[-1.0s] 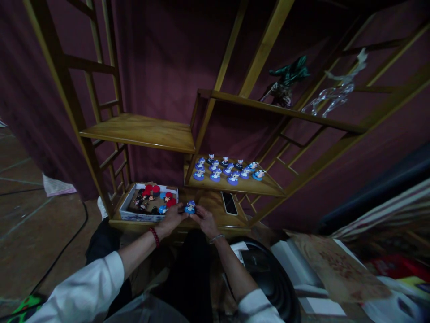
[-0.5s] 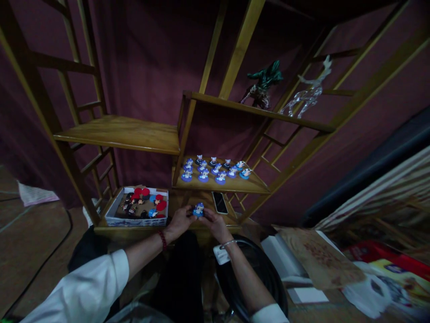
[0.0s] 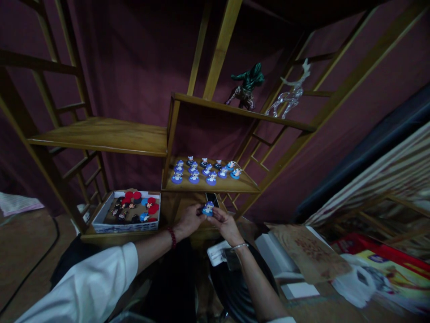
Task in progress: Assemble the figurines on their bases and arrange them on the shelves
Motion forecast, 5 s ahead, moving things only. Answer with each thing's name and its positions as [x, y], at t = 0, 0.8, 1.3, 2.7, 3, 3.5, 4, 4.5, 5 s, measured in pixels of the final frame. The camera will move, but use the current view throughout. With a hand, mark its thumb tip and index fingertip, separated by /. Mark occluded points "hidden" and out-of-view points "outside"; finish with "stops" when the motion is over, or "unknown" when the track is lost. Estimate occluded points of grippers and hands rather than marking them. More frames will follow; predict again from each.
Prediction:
small figurine on a light blue base: [208, 209] [234, 189] [231, 181] stops
left hand: [205, 217]/[208, 208] [223, 204]/[231, 190] [226, 199]/[234, 183] [226, 198]/[233, 184] [225, 198]/[231, 185] stops
right hand: [208, 219]/[208, 208] [234, 197]/[233, 188] [231, 188]/[231, 180] [229, 186]/[232, 172] stops

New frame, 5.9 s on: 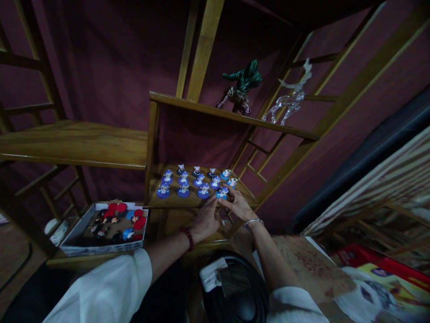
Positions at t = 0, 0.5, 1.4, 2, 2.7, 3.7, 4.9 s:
left hand: [215, 216]/[222, 198] [215, 219]/[221, 199] [215, 218]/[221, 198] [214, 225]/[222, 214] [170, 235]/[176, 234] [123, 235]/[130, 228] [112, 236]/[118, 234]
right hand: [220, 200]/[223, 184] [221, 200]/[224, 185] [221, 199]/[223, 185] [226, 211]/[228, 208] [172, 235]/[174, 230] [129, 230]/[126, 223] [127, 234]/[123, 227]

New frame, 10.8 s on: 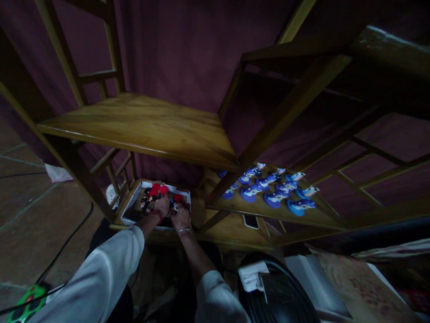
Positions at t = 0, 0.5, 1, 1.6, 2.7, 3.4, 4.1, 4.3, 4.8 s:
round light blue base: [170, 196] hidden hidden [166, 212] [163, 215] stops

